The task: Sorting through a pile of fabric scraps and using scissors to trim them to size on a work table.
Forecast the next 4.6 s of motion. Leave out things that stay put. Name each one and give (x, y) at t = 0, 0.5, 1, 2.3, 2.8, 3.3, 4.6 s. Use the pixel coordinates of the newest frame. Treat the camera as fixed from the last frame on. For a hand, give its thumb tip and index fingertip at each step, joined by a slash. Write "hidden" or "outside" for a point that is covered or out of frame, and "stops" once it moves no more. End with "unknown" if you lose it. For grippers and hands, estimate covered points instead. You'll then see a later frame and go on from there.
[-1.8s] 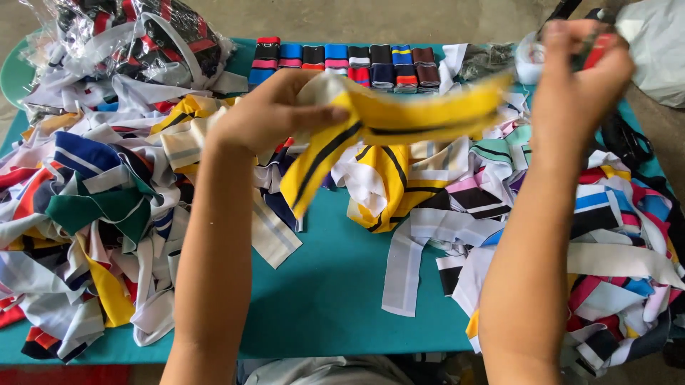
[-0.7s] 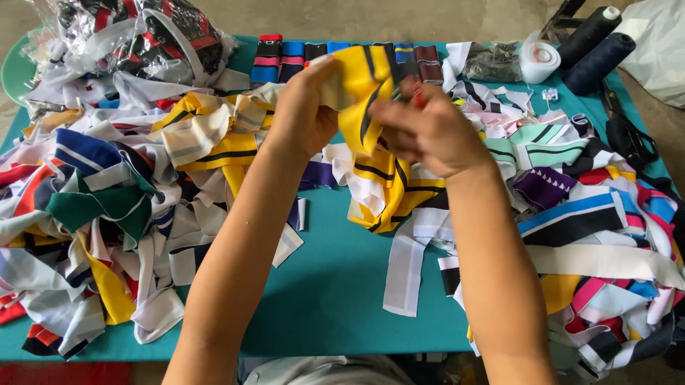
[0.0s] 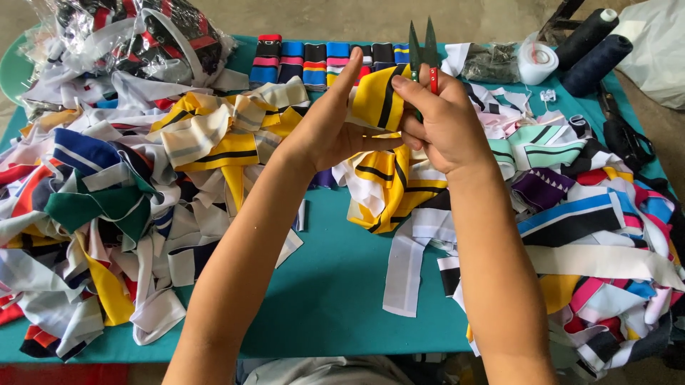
red and green thread snips: (425, 64) (423, 64) (417, 67) (417, 68) (412, 77) (421, 71) (463, 54)
left hand: (359, 55)/(399, 90) (363, 57)/(406, 97) (380, 76)/(402, 89) (385, 96)/(403, 99) (371, 79)/(394, 79) (365, 68)/(388, 77) (374, 115)/(387, 58)
right hand: (395, 79)/(420, 95) (392, 81)/(420, 95) (386, 79)/(383, 83) (394, 70)/(398, 84) (390, 93)/(388, 95) (389, 92)/(395, 94) (429, 64)/(424, 66)

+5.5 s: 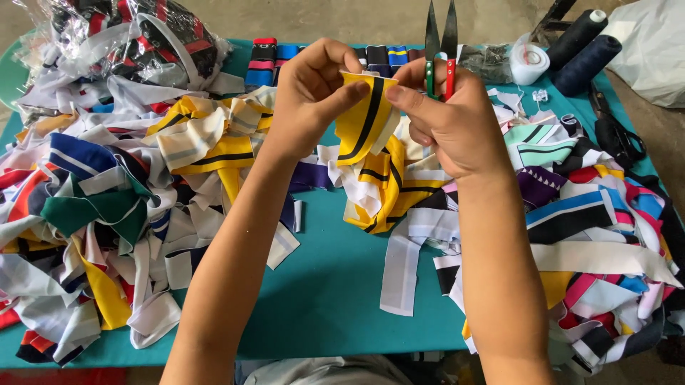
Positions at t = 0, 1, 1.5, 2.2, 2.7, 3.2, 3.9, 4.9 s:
red and green thread snips: (440, 57) (443, 58) (425, 73) (498, 41) (652, 58) (663, 63) (661, 62) (600, 54)
narrow yellow strip with one black stripe: (362, 118) (363, 119) (363, 128) (409, 98) (459, 82) (458, 83) (444, 75) (413, 93)
left hand: (364, 86)/(357, 76) (366, 93)/(374, 63) (368, 101)/(371, 91) (393, 133)/(397, 112) (346, 115)/(351, 103) (337, 85)/(328, 67) (278, 45)/(275, 4) (284, 103)/(292, 77)
right hand: (389, 88)/(393, 89) (394, 88)/(399, 91) (386, 94)/(387, 85) (459, 55)/(477, 62) (629, 37)/(624, 39) (651, 42)/(639, 47) (629, 53)/(633, 66) (564, 62)/(568, 66)

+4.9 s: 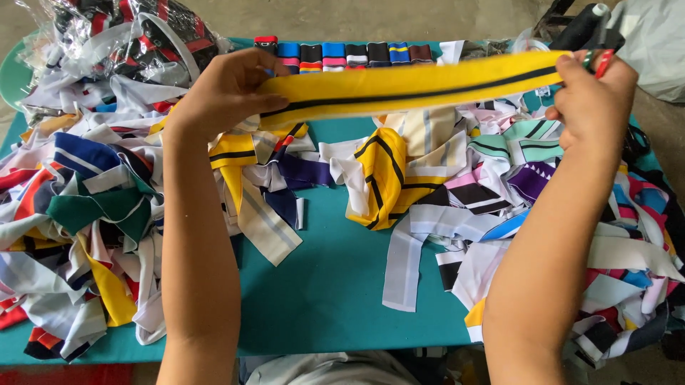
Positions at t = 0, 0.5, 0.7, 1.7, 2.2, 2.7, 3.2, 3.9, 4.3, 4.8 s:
red and green thread snips: (601, 48) (422, 103) (409, 107) (448, 54) (438, 67) (421, 91) (417, 90) (416, 97) stops
narrow yellow strip with one black stripe: (412, 90) (381, 130) (366, 131) (376, 126) (356, 97) (355, 97) (347, 95) (339, 91) (347, 106) (347, 110)
left hand: (284, 102)/(291, 76) (354, 89)/(362, 53) (363, 96)/(363, 59) (380, 107)/(388, 92) (362, 59)/(356, 66) (363, 65)/(364, 62) (353, 65)/(354, 52) (339, 57)/(341, 45) (357, 77)/(365, 58) (359, 77)/(367, 56)
right hand: (565, 57)/(569, 61) (401, 113)/(405, 113) (394, 114)/(391, 118) (399, 76)/(396, 80) (458, 42)/(402, 79) (428, 63)/(404, 119) (415, 69)/(412, 117) (422, 70)/(403, 126) (416, 71)/(383, 124) (411, 72)/(408, 121)

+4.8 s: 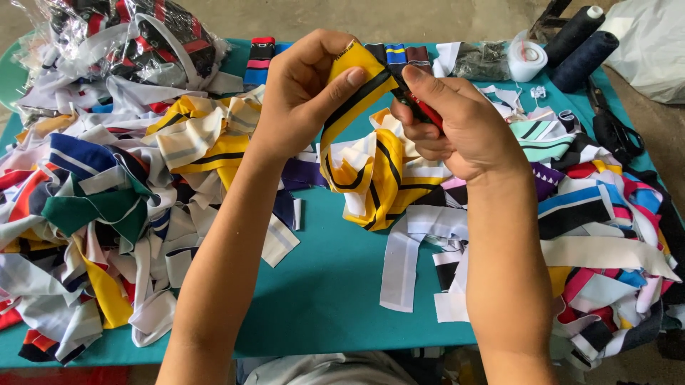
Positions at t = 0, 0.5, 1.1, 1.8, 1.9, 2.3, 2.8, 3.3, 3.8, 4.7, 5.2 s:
red and green thread snips: (413, 99) (411, 96) (409, 101) (409, 106) (410, 107) (418, 85) (440, 53) (492, 43) (456, 48) (447, 68) (442, 80)
narrow yellow strip with one black stripe: (345, 109) (342, 106) (348, 117) (342, 123) (345, 128) (344, 121) (362, 127) (343, 71) (367, 97) (186, 144) (186, 144)
wide yellow fabric with several black stripes: (385, 184) (385, 184) (385, 184) (385, 184) (385, 184) (385, 184) (385, 184) (385, 184) (385, 184) (383, 185) (394, 149)
left hand: (357, 77)/(365, 56) (356, 76)/(363, 54) (369, 90)/(374, 80) (376, 99)/(377, 91) (379, 108)/(363, 110) (371, 99)/(362, 98) (382, 100)/(386, 90) (284, 73)/(259, 86) (281, 91)/(267, 49) (311, 189)/(310, 157) (356, 169)/(365, 89)
right hand: (408, 72)/(405, 121) (410, 67)/(396, 123) (401, 74)/(402, 123) (401, 75)/(391, 130) (401, 74)/(393, 129) (418, 60)/(423, 114) (403, 73)/(399, 77) (458, 48)/(468, 55) (424, 62)/(430, 62) (391, 148)/(389, 156) (417, 107)/(410, 101)

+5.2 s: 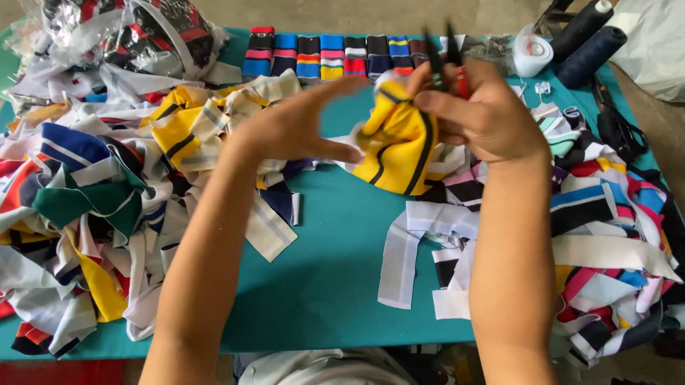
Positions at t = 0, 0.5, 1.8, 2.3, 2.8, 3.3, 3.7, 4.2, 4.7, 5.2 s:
red and green thread snips: (446, 70) (415, 101) hidden (475, 50) (448, 50) (398, 99) (409, 63) (440, 56) (466, 52) (486, 34)
wide yellow fabric with several black stripes: (396, 141) (368, 103) (324, 132) (418, 117) (401, 123) (335, 97) (354, 94) (365, 95) (354, 88) (409, 111)
left hand: (356, 161)/(367, 79) (361, 92)/(354, 53) (237, 104)/(210, 54) (349, 90)/(365, 79) (391, 159)/(402, 149) (291, 36)/(333, 45) (260, 23)/(333, 14) (334, 53)/(338, 49) (320, 80)/(334, 44) (391, 169)/(408, 155)
right hand: (420, 98)/(413, 91) (382, 134)/(383, 127) (415, 139)/(405, 139) (451, 66)/(448, 69) (419, 56)/(412, 66) (370, 122)/(364, 110) (380, 92)/(379, 95) (395, 73)/(401, 81) (421, 61)/(418, 60) (449, 43)/(447, 49)

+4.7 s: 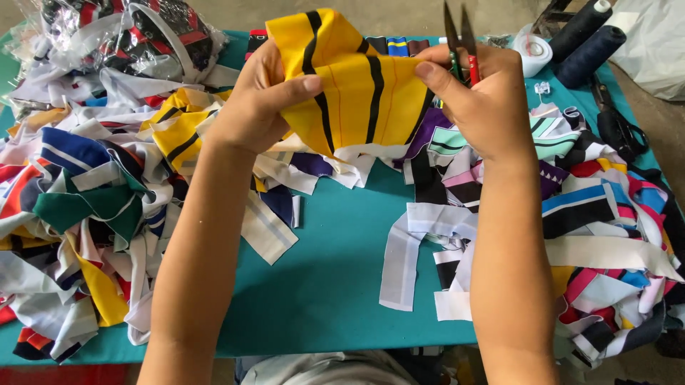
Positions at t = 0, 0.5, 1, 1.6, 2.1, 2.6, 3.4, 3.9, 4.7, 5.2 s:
red and green thread snips: (463, 53) (483, 35) (484, 39) (496, 44) (427, 127) (408, 152) (420, 142) (401, 136) (431, 162) (431, 175)
wide yellow fabric with several black stripes: (351, 91) (406, 113) (411, 123) (372, 86) (351, 137) (339, 148) (343, 146) (337, 142) (337, 144) (336, 151)
left hand: (316, 83)/(331, 47) (389, 171)/(407, 156) (400, 145)/(416, 141) (324, 66)/(381, 46) (340, 126)/(358, 127) (362, 154)/(363, 147) (346, 144)/(350, 140) (356, 147)/(363, 137) (358, 151)/(366, 145) (357, 159)/(366, 153)
right hand: (418, 63)/(415, 62) (446, 45)/(444, 50) (441, 50)/(444, 59) (465, 52)/(444, 56) (395, 131)/(406, 137) (385, 164)/(385, 160) (400, 148)/(402, 150) (388, 131)/(389, 132) (416, 151)/(419, 149) (418, 165)/(422, 164)

